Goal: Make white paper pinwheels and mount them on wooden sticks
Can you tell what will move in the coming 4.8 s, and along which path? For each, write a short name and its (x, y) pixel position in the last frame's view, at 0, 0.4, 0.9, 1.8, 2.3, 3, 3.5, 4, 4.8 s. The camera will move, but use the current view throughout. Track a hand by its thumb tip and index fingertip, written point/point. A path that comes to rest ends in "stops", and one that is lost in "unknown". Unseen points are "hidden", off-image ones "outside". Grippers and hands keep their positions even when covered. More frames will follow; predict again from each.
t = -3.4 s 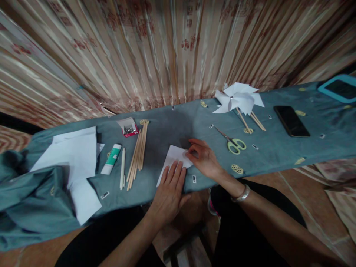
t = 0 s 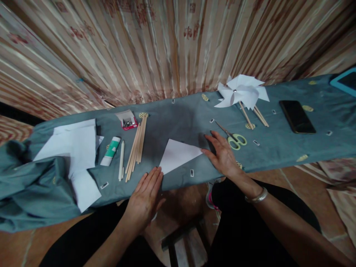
white square paper sheet: (178, 155) (178, 156) (175, 156) (180, 153) (178, 155) (186, 165) (185, 158) (182, 156) (182, 156)
left hand: (162, 193)/(165, 173) (154, 198)/(156, 181) (159, 173)/(155, 158) (171, 157)/(164, 142) (168, 161)/(158, 141) (170, 179)/(176, 178) (168, 165)/(168, 163) (193, 182)/(192, 161) (197, 188)/(191, 163)
right hand: (202, 150)/(205, 136) (206, 147)/(204, 137) (179, 155)/(180, 140) (204, 153)/(197, 156) (189, 164)/(184, 164) (205, 173)/(197, 172) (200, 159)/(201, 162) (198, 156)/(201, 159) (197, 154)/(200, 158)

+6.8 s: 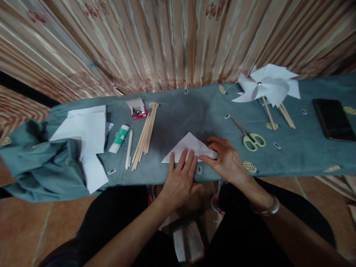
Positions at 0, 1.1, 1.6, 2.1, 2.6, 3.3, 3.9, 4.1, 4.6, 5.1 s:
white square paper sheet: (189, 149) (191, 151) (189, 150) (187, 148) (196, 146) (194, 146) (188, 129) (186, 121) (181, 109) (173, 106)
green-handled scissors: (248, 136) (248, 136) (248, 136) (248, 136) (248, 136) (248, 136) (247, 136) (245, 136) (235, 138) (218, 155)
right hand: (200, 154)/(206, 153) (228, 153)/(224, 149) (201, 147)/(199, 143) (214, 157)/(210, 158) (213, 156)/(199, 149) (208, 150)/(196, 142) (256, 132)/(256, 131) (251, 144)/(255, 138) (241, 152)/(233, 139) (226, 162)/(215, 155)

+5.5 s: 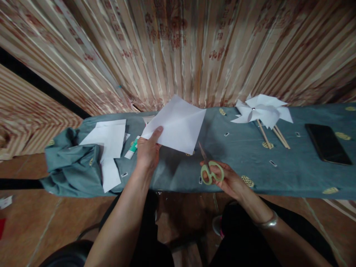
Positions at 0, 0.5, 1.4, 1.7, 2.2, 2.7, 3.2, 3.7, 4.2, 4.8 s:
white square paper sheet: (179, 124) (169, 115) (188, 124) (188, 124) (186, 124) (185, 123) (187, 124) (191, 128) (195, 131) (195, 130)
green-handled scissors: (209, 167) (204, 173) (207, 170) (207, 171) (205, 170) (204, 170) (203, 169) (205, 168) stops
left hand: (164, 127)/(159, 121) (157, 122)/(151, 116) (172, 128)/(169, 125) (173, 128)/(168, 125) (172, 128)/(167, 126) (171, 128)/(167, 125) (174, 129)/(170, 127) (179, 131)/(174, 128) (181, 132)/(178, 131) (182, 133)/(177, 131)
right hand: (210, 167)/(204, 166) (209, 184)/(197, 169) (212, 180)/(196, 169) (211, 181)/(195, 170) (205, 182)/(194, 169) (204, 180)/(194, 168) (202, 178)/(194, 168) (203, 177)/(196, 166) stops

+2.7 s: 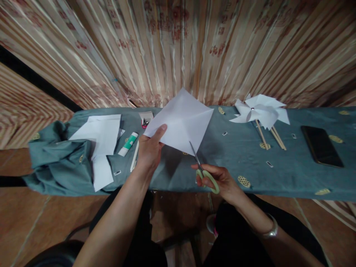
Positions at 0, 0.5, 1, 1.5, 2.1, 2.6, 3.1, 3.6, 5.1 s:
white square paper sheet: (183, 120) (185, 121) (190, 125) (194, 128) (193, 128) (197, 130) (197, 131) (197, 132) (200, 151)
green-handled scissors: (201, 170) (201, 169) (202, 167) (203, 167) (203, 166) (205, 166) (205, 166) (205, 166) (228, 149)
left hand: (169, 125)/(164, 121) (171, 126)/(167, 124) (176, 128)/(171, 125) (179, 130)/(175, 128) (179, 131)/(175, 128) (183, 134)/(179, 132) (182, 134)/(179, 132) (183, 135)/(179, 134) (186, 138)/(190, 143)
right hand: (201, 180)/(191, 168) (199, 178)/(191, 167) (200, 177)/(193, 165) (201, 175)/(194, 167) (200, 175)/(193, 167) (202, 172)/(195, 170) (201, 172)/(197, 170) (200, 172)/(199, 173) (215, 157)/(218, 149)

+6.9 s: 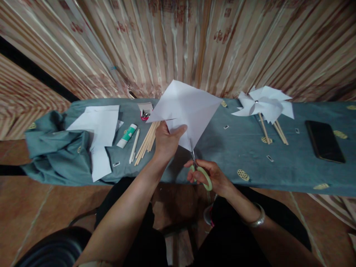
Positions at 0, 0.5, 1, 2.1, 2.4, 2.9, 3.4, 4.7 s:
white square paper sheet: (185, 111) (186, 113) (185, 111) (183, 112) (183, 111) (182, 112) (188, 116) (190, 118)
left hand: (187, 125)/(179, 122) (187, 126)/(181, 123) (186, 126)/(180, 122) (185, 126)/(178, 124) (185, 126)/(178, 124) (182, 126)/(177, 123) (187, 129)/(182, 125) (188, 133)/(185, 133)
right hand: (189, 174)/(185, 169) (189, 173)/(185, 168) (189, 173)/(185, 168) (187, 174)/(186, 167) (187, 173)/(187, 166) (187, 174)/(188, 166) (188, 171)/(189, 164) (189, 169)/(190, 162)

